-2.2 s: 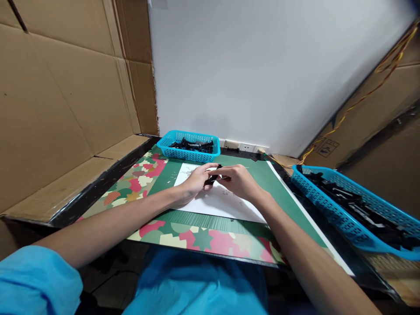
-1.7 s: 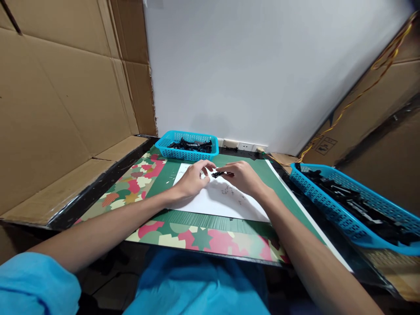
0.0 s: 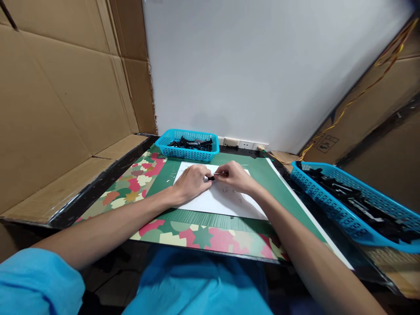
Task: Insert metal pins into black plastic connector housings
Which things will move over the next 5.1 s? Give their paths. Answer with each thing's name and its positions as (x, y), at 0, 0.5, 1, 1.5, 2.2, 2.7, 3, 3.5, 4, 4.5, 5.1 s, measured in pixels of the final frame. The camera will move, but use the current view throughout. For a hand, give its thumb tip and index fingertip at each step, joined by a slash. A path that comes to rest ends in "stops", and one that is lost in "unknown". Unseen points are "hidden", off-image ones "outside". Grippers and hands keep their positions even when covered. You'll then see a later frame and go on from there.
black plastic connector housing: (211, 178) (210, 177) (213, 177) (212, 176) (211, 177) (212, 177) (211, 178) (211, 178) (211, 176) (201, 157) (193, 146)
left hand: (210, 181)/(212, 182) (210, 180)/(211, 183) (210, 180)/(213, 180) (209, 180)/(212, 181) (210, 180)/(212, 183) (211, 180)/(212, 182) (210, 180)/(211, 184) (212, 180)/(209, 185) (210, 178)/(207, 184) (207, 159)/(205, 156) (198, 147)/(196, 145)
right hand: (218, 176)/(219, 182) (215, 178)/(218, 182) (221, 172)/(220, 177) (214, 162)/(213, 170) (213, 165)/(212, 172) (212, 164)/(213, 171) (213, 164)/(213, 171) (212, 166)/(213, 172) (212, 168)/(211, 173) (236, 154)/(231, 158) (209, 173)/(206, 174)

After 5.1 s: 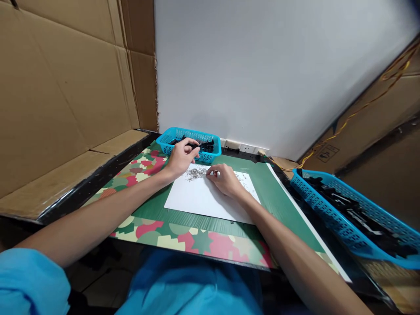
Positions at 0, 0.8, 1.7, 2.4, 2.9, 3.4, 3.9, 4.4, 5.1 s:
black plastic connector housing: (196, 146) (200, 152) (212, 161) (214, 163) (215, 177) stops
left hand: (201, 147)/(199, 145) (205, 155)/(205, 150) (214, 167)/(210, 163) (215, 169)/(210, 165) (218, 183)/(219, 175) (219, 185)/(219, 184) stops
right hand: (210, 175)/(207, 176) (213, 179)/(212, 181) (215, 168)/(217, 171) (215, 169)/(215, 172) (225, 170)/(228, 174) (222, 175)/(223, 177) (222, 175)/(222, 177) (221, 175)/(220, 176) (225, 165)/(222, 170)

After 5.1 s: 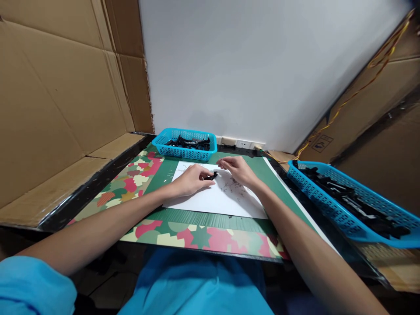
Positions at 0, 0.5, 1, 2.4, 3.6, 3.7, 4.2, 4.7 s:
black plastic connector housing: (211, 176) (212, 176) (213, 174) (356, 186) hidden hidden hidden hidden
black plastic connector housing: hidden hidden hidden hidden hidden hidden (181, 131) (192, 148)
left hand: (215, 182)/(215, 183) (215, 182)/(215, 183) (214, 180)/(213, 185) (352, 191)/(364, 193) (192, 135)/(189, 131) (192, 137)/(189, 133) (187, 127)/(184, 125) (196, 143)/(191, 146)
right hand: (221, 162)/(218, 167) (218, 159)/(219, 167) (218, 161)/(218, 170) (221, 165)/(220, 170) (219, 172)/(218, 176) (218, 173)/(217, 178) (222, 172)/(221, 176) (202, 177)/(202, 177)

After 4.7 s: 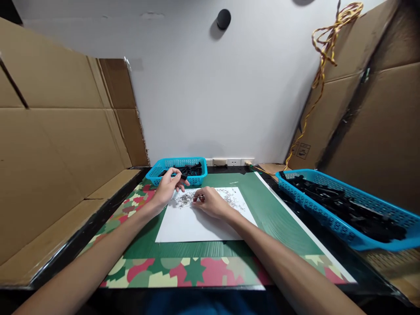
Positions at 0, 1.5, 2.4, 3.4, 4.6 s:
black plastic connector housing: (180, 177) (203, 205) (192, 184) (196, 185) hidden
left hand: (183, 172)/(181, 175) (199, 200)/(200, 195) (197, 187)/(195, 184) (200, 188)/(199, 193) unknown
right hand: (195, 203)/(195, 203) (205, 193)/(207, 193) (208, 187)/(208, 186) (202, 190)/(202, 192) (210, 195)/(211, 197)

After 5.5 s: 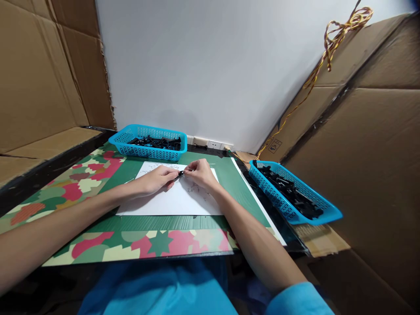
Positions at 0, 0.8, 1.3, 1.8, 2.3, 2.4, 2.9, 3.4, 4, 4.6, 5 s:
black plastic connector housing: (180, 173) (180, 174) (181, 175) (181, 175) (180, 176) (180, 176) (180, 175) (177, 165) (183, 168) (178, 161) (177, 164)
left hand: (181, 173)/(171, 187) (180, 174)/(170, 186) (181, 177)/(180, 185) (181, 179)/(177, 186) (181, 174)/(176, 185) (181, 174)/(176, 184) (179, 173)/(183, 176) (178, 170)/(180, 178) (182, 172)/(184, 180) (178, 162)/(180, 171) (181, 167)/(180, 175)
right hand: (186, 172)/(186, 174) (188, 172)/(188, 174) (187, 157)/(185, 166) (186, 160)/(184, 168) (186, 161)/(183, 168) (186, 161)/(183, 169) (196, 154)/(192, 162) (190, 188)/(190, 190) (185, 169)/(186, 173) (181, 163)/(180, 164) (177, 165)/(179, 170)

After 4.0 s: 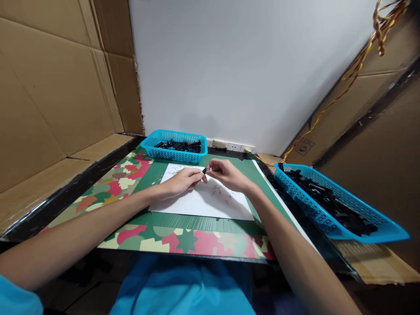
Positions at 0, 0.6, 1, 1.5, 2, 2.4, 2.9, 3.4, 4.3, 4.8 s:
black plastic connector housing: (205, 170) (200, 163) (199, 166) (199, 163) (201, 164) (202, 163) (203, 164) (201, 165) (200, 160) (201, 159)
left hand: (205, 174)/(206, 182) (201, 165)/(202, 173) (203, 170)/(202, 177) (202, 168)/(201, 175) (202, 165)/(200, 172) (202, 164)/(200, 174) (202, 166)/(198, 176) (202, 167)/(199, 179) (196, 164)/(200, 154) (196, 167)/(202, 155)
right hand: (208, 171)/(209, 175) (204, 165)/(202, 166) (200, 167)/(202, 172) (201, 166)/(203, 171) (202, 166)/(201, 166) (203, 165)/(204, 167) (202, 168)/(203, 170) (201, 168)/(203, 171) (204, 168)/(206, 171) (205, 173)/(203, 175)

